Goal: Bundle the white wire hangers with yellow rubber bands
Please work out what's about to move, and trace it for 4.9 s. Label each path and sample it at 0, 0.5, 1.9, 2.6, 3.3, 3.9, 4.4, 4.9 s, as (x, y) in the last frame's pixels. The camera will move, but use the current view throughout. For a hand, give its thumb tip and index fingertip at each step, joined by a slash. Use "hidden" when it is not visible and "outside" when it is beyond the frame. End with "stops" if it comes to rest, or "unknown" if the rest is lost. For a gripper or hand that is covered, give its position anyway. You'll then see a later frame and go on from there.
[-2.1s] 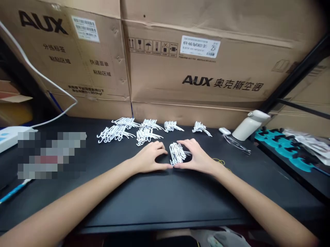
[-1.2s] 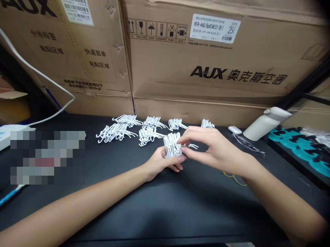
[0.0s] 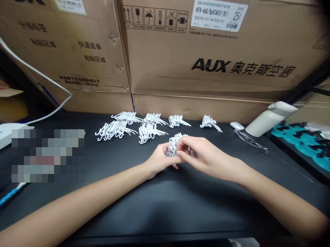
bundle of white wire hangers: (175, 145) (180, 152) (166, 141) (169, 147) (168, 147) (161, 140) (163, 141) (167, 146)
yellow rubber band: hidden (186, 145) (180, 140) (190, 146) (203, 154) (224, 163) (227, 161) (217, 170)
left hand: (187, 162)/(182, 155) (187, 164)/(184, 161) (172, 146)/(171, 148) (179, 150)/(182, 152) (177, 151)/(178, 153) (169, 142)/(172, 146) (171, 143)/(174, 148) (176, 148)/(177, 152)
right hand: (181, 155)/(181, 157) (183, 143)/(187, 147) (181, 137)/(190, 141) (179, 147)/(181, 143) (217, 158)/(216, 155) (228, 158)/(225, 157) (235, 157)/(235, 157) (231, 160)/(231, 158)

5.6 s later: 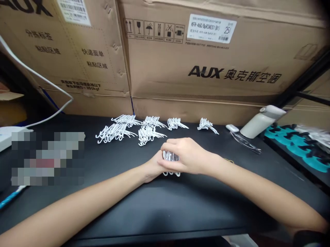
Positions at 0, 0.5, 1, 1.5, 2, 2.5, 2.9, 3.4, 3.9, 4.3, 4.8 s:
bundle of white wire hangers: (171, 159) (185, 141) (178, 140) (173, 138) (178, 133) stops
bundle of white wire hangers: (206, 125) (206, 125) (206, 125) (206, 125) (206, 125) (202, 123) (169, 143) (174, 149) (173, 150) (176, 152) (178, 153)
left hand: (185, 170)/(182, 155) (180, 152)/(176, 143) (176, 150)/(172, 145) (183, 161)/(185, 160) (187, 166)/(186, 166) (186, 162)/(184, 160) (182, 155)/(178, 143) (186, 164)/(184, 157) (187, 164)/(183, 162) (190, 167)/(180, 169) (189, 169)/(184, 168)
right hand: (161, 159)/(167, 158) (175, 131)/(180, 137) (175, 133)/(175, 130) (170, 141)/(168, 136) (185, 120)/(183, 114) (195, 129)/(200, 119) (166, 154)/(163, 131) (182, 154)/(175, 141) (179, 155)/(178, 157) (182, 165)/(186, 167) (181, 136)/(179, 139)

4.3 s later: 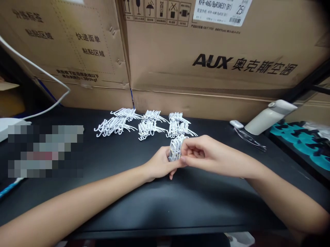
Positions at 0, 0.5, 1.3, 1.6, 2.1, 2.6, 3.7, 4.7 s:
bundle of white wire hangers: (177, 148) (179, 149) (169, 146) (170, 147) stops
yellow rubber band: hidden (181, 130) (186, 143) (188, 147) (192, 148) (195, 151) (216, 155) (214, 159)
left hand: (191, 164)/(181, 165) (191, 166)/(185, 164) (177, 158)/(175, 161) (179, 159)/(178, 161) (179, 157)/(177, 160) (180, 158)/(179, 159) (179, 155)/(177, 158) (181, 156)/(181, 155)
right hand: (184, 161)/(188, 164) (183, 131)/(181, 134) (199, 142)/(199, 144) (187, 144)/(182, 142) (200, 150)/(200, 149) (192, 149)/(186, 148) (216, 147)/(211, 144) (220, 159)/(215, 156)

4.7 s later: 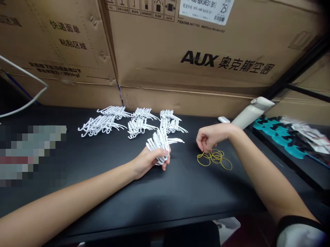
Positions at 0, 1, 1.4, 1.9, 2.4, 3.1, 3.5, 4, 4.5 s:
bundle of white wire hangers: (159, 145) (162, 155) (161, 156) (162, 151) (176, 133) (188, 117) (186, 118) (188, 120) (190, 120)
yellow rubber band: (203, 154) hidden hidden hidden (196, 163) stops
left hand: (169, 153)/(170, 152) (172, 156)/(174, 153) (170, 162)/(173, 152) (166, 161)/(170, 157) (161, 136)/(185, 149) (160, 135)/(183, 155) (160, 134)/(183, 155) (162, 135)/(183, 155) (163, 136)/(183, 155)
right hand: (208, 154)/(204, 151) (156, 179)/(151, 139) (150, 176)/(148, 145) (151, 171)/(149, 140) (177, 116)/(164, 125) (184, 122)/(184, 111) (186, 124)/(186, 111) (185, 123)/(188, 120) (187, 127)/(189, 116)

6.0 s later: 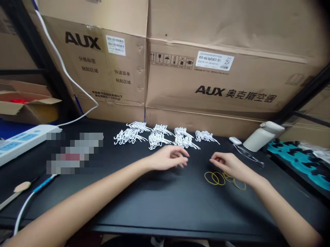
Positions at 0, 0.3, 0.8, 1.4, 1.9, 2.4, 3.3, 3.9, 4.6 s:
pile of white wire hangers: (157, 140) (161, 140) (161, 148) (174, 164) (169, 163) stops
white wire hanger: hidden hidden hidden hidden (184, 163) (183, 156) (175, 147) (177, 149) (180, 153)
white wire hanger: hidden hidden hidden hidden hidden hidden hidden (183, 165) (187, 157)
left hand: (187, 159)/(188, 158) (165, 147)/(166, 136) (165, 149)/(164, 149) (182, 162)/(181, 163) (173, 162)/(173, 164) (184, 160)/(182, 150) (180, 150)/(176, 145) (181, 155)/(178, 150) (185, 159)/(182, 148)
right hand: (211, 160)/(213, 165) (193, 154)/(193, 157) (195, 162)/(194, 165) (187, 168)/(185, 166) (192, 164)/(191, 167) (191, 161)/(189, 160) (181, 166)/(179, 167) (192, 165)/(192, 168) (195, 162)/(193, 164)

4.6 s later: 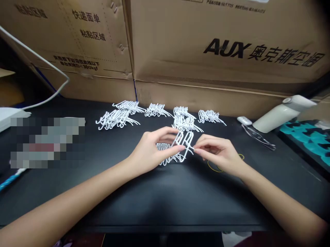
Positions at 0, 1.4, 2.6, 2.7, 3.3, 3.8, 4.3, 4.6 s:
white wire hanger: (178, 141) (164, 133) (179, 143) (179, 144) (177, 144) (158, 130) (160, 130) (168, 132)
white wire hanger: (187, 145) (168, 134) hidden hidden hidden hidden hidden hidden
white wire hanger: hidden hidden hidden hidden hidden hidden (181, 152) (200, 145)
left hand: (184, 151)/(180, 134) (169, 123)/(172, 116) (185, 148)/(188, 134) (185, 148)/(188, 134) (185, 147)/(190, 136) (165, 121)/(165, 116) (167, 122)/(167, 117) (173, 131)/(174, 123)
right hand: (197, 152)/(194, 153) (183, 155)/(182, 155) (198, 151)/(199, 154) (196, 153)/(197, 155) (190, 158)/(188, 158) (183, 162)/(175, 152) (193, 152)/(192, 155) (209, 145)/(210, 146)

